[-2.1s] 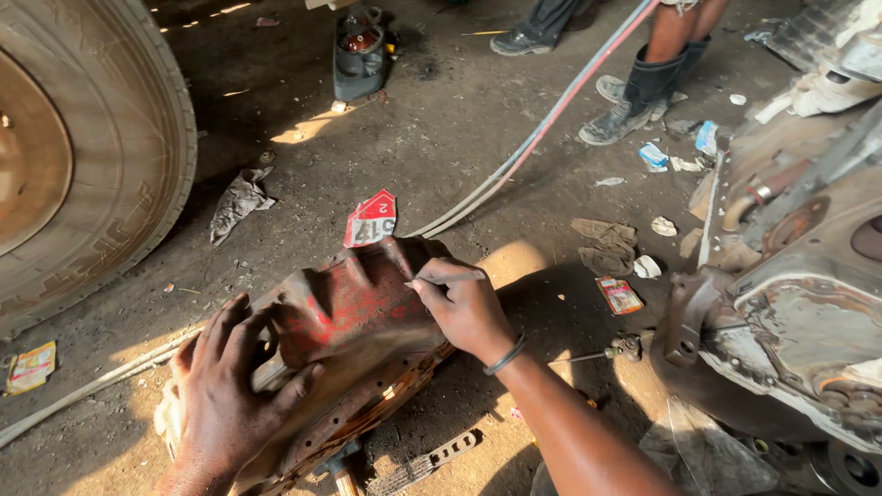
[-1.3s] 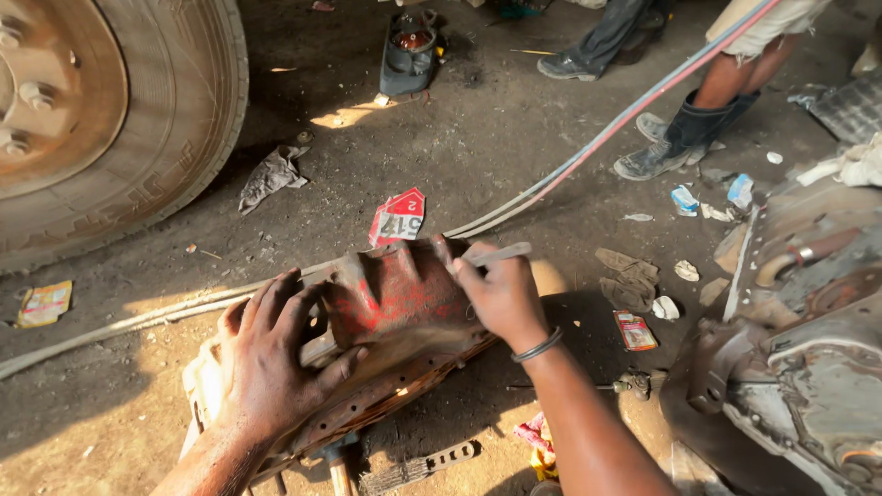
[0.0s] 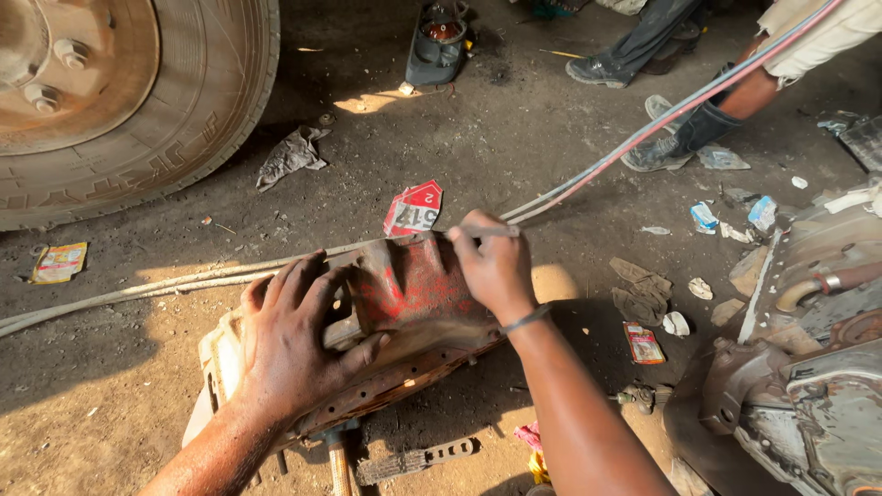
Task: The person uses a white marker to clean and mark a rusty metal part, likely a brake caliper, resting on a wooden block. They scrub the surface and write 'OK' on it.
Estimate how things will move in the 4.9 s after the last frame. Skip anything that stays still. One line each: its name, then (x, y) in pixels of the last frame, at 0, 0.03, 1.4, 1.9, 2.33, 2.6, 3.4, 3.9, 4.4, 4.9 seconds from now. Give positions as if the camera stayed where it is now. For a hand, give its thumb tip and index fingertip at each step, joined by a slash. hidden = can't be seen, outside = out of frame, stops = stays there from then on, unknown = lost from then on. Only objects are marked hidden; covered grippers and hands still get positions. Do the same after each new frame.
rusty red metal housing: (375, 331) (375, 328) (380, 332) (378, 335) (381, 333) (378, 333) (376, 333) (379, 314) (400, 302) (407, 288)
thin flat scraper blade: (484, 231) (488, 225) (488, 207) (451, 201) (475, 195) (476, 194) (485, 213) (522, 251) (523, 257) (530, 256)
left hand: (383, 339)/(343, 269) (382, 339)/(343, 269) (381, 334)/(345, 266) (384, 335)/(341, 265) (381, 336)/(342, 268) (381, 335)/(339, 267) (379, 337)/(344, 271) (395, 340)/(362, 262) (413, 344)/(405, 270) (407, 319)/(406, 268)
right hand: (461, 222)/(470, 230) (463, 222)/(472, 232) (456, 223)/(459, 233) (442, 220)/(453, 225) (447, 217)/(458, 227) (452, 214)/(465, 225) (455, 225)/(459, 240) (491, 237)/(486, 250) (491, 233)/(482, 244) (507, 234)/(494, 239)

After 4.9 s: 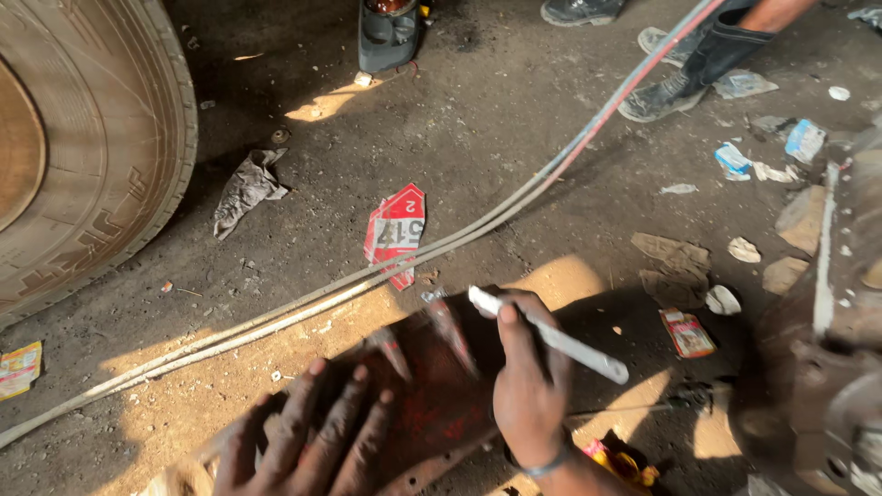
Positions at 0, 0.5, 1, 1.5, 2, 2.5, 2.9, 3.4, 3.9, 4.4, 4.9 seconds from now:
rusty red metal housing: (386, 420) (375, 464) (374, 435) (366, 427) (354, 449) (302, 484) outside outside (258, 482) (283, 463) (273, 450)
thin flat scraper blade: (549, 335) (547, 318) (591, 318) (610, 328) (598, 342) (543, 337) (514, 354) (512, 370) (477, 304) (541, 290) (570, 304)
left hand: (391, 466)/(380, 392) (382, 461)/(293, 349) (411, 474)/(344, 343) (384, 485)/(367, 374) outside/(329, 385) outside/(163, 404) outside/(65, 490) outside/(64, 489) outside/(23, 434) outside/(29, 460) outside
right hand: (514, 308)/(496, 311) (508, 314)/(514, 325) (556, 298)/(553, 290) (581, 300)/(568, 295) (573, 315)/(554, 312) (519, 316)/(493, 317) (485, 337)/(465, 322) (488, 348)/(459, 336) (440, 299)/(427, 297) (516, 277)/(493, 283) (539, 286)/(524, 285)

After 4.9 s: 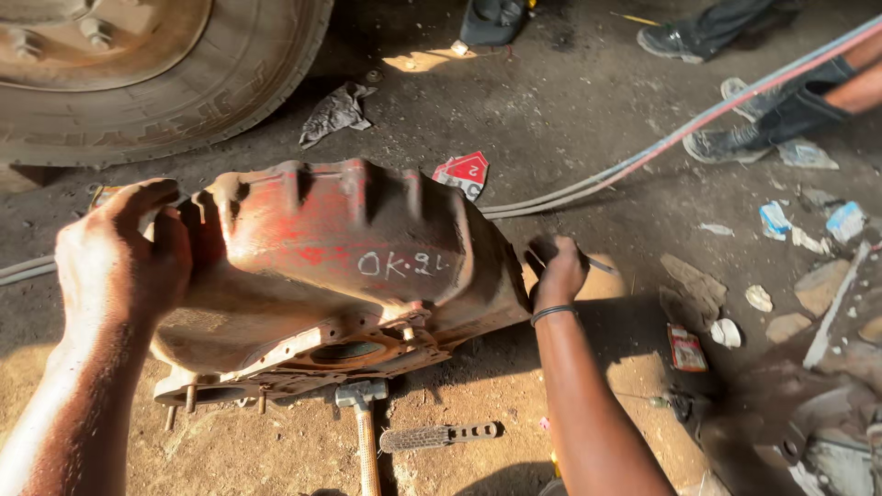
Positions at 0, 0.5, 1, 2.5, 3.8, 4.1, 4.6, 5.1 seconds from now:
rusty red metal housing: (331, 282) (337, 279) (345, 268) (338, 273) (335, 283) (338, 285) (355, 281) (347, 286)
thin flat scraper blade: (586, 259) (465, 360) (366, 442) (516, 284) hidden hidden hidden (458, 446)
wooden-handled hammer: (365, 438) (365, 438) (371, 433) (363, 447) (363, 447) (363, 447) (388, 441) (462, 419)
wire brush: (440, 435) (440, 435) (440, 435) (440, 435) (502, 421) (618, 437) (659, 403) (659, 403)
left hand: (167, 214)/(170, 192) (175, 203)/(177, 186) (182, 177)/(195, 178) (299, 190)/(274, 122) (358, 186)/(320, 147) (358, 189)/(332, 140) (369, 194)/(327, 164) (362, 200)/(311, 175)
right hand: (563, 237)/(550, 236) (457, 410)/(455, 422) (368, 454)/(383, 433) (453, 280)/(459, 266) (528, 434)/(529, 433) (548, 412)/(548, 414) (400, 448)/(412, 435) (457, 455)/(474, 449)

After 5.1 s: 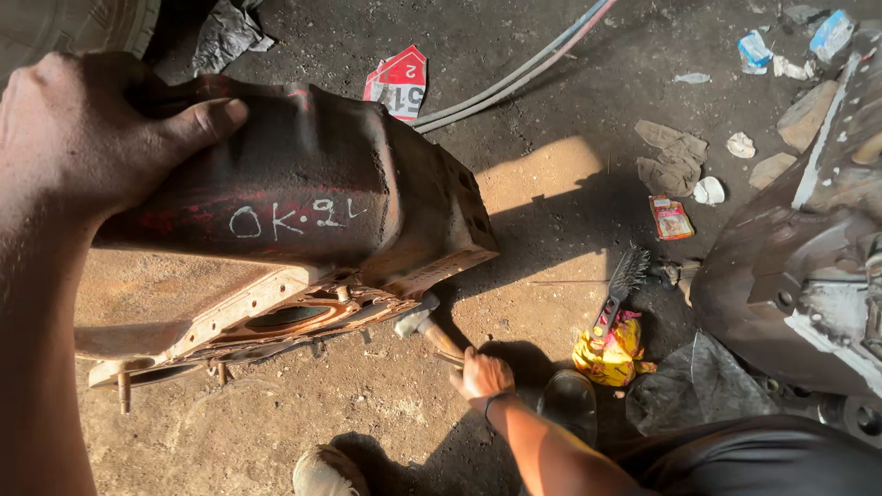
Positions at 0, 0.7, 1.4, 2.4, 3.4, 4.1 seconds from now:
rusty red metal housing: (262, 234) (260, 245) (236, 271) (222, 280) (228, 260) (202, 260)
thin flat scraper blade: (455, 361) (463, 309) (485, 168) (335, 250) (347, 230) (404, 270)
wooden-handled hammer: (444, 342) (415, 326) stops
left hand: (239, 120)/(163, 101) (275, 143)/(192, 140) (196, 151)/(186, 130) (213, 180)/(196, 160) (250, 217)/(207, 171) (306, 276)/(173, 123)
right hand: (456, 370)/(471, 360) (428, 307)/(434, 312) (473, 146)/(426, 154) (306, 225)/(284, 203) (322, 207)/(301, 189) (362, 244)/(352, 229)

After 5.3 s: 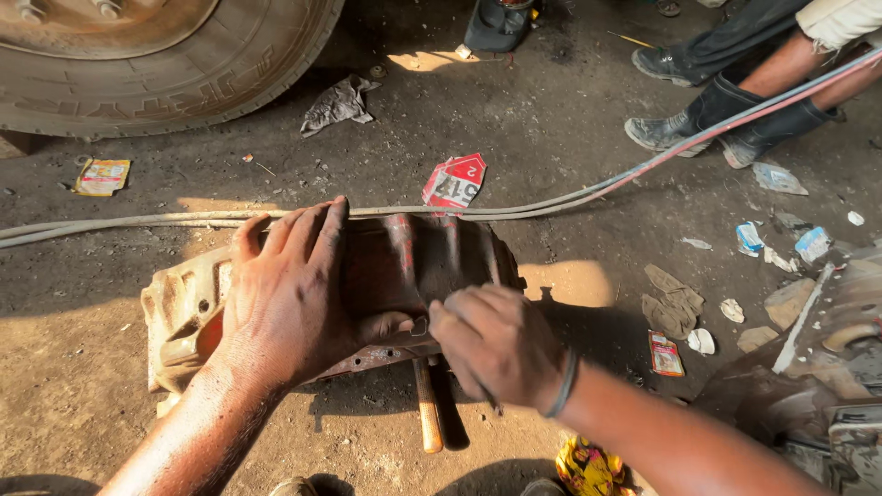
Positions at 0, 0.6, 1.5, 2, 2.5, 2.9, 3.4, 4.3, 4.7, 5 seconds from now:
thin flat scraper blade: (471, 369) (476, 329) (480, 347) (492, 349) (499, 321) (483, 363) (496, 330) (525, 289) (514, 311) (532, 294)
right hand: (448, 320)/(444, 318) (452, 313)/(455, 317) (456, 299)/(464, 310) (468, 315)/(471, 306) (475, 303)/(483, 312) (469, 325)/(479, 341) (476, 304)/(484, 308) (491, 286)/(485, 302) (482, 302)/(468, 320) (504, 285)/(498, 293)

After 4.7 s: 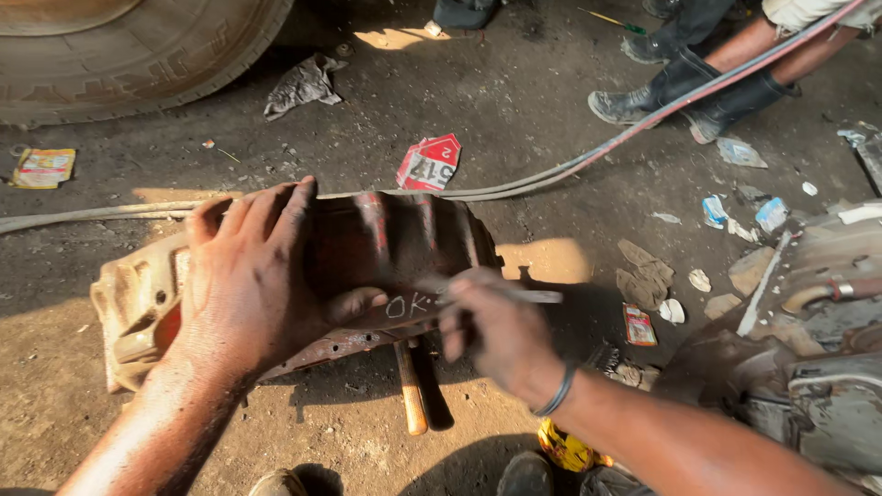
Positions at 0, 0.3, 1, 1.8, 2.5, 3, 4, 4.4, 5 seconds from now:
thin flat scraper blade: (493, 291) (511, 274) (515, 282) (509, 264) (493, 267) (510, 280) (476, 297) (503, 256) (477, 260)
left hand: (377, 308)/(299, 174) (373, 307)/(294, 179) (361, 310)/(293, 177) (378, 299)/(302, 175) (340, 246)/(311, 178) (331, 248)/(306, 180) (325, 241)/(309, 183) stops
right hand: (461, 284)/(448, 302) (483, 265)/(477, 274) (477, 272)/(473, 288) (480, 262)/(475, 273) (463, 265)/(459, 277) (483, 267)/(479, 278) (458, 279)/(445, 300) (465, 257)/(460, 273) (457, 253)/(450, 265)

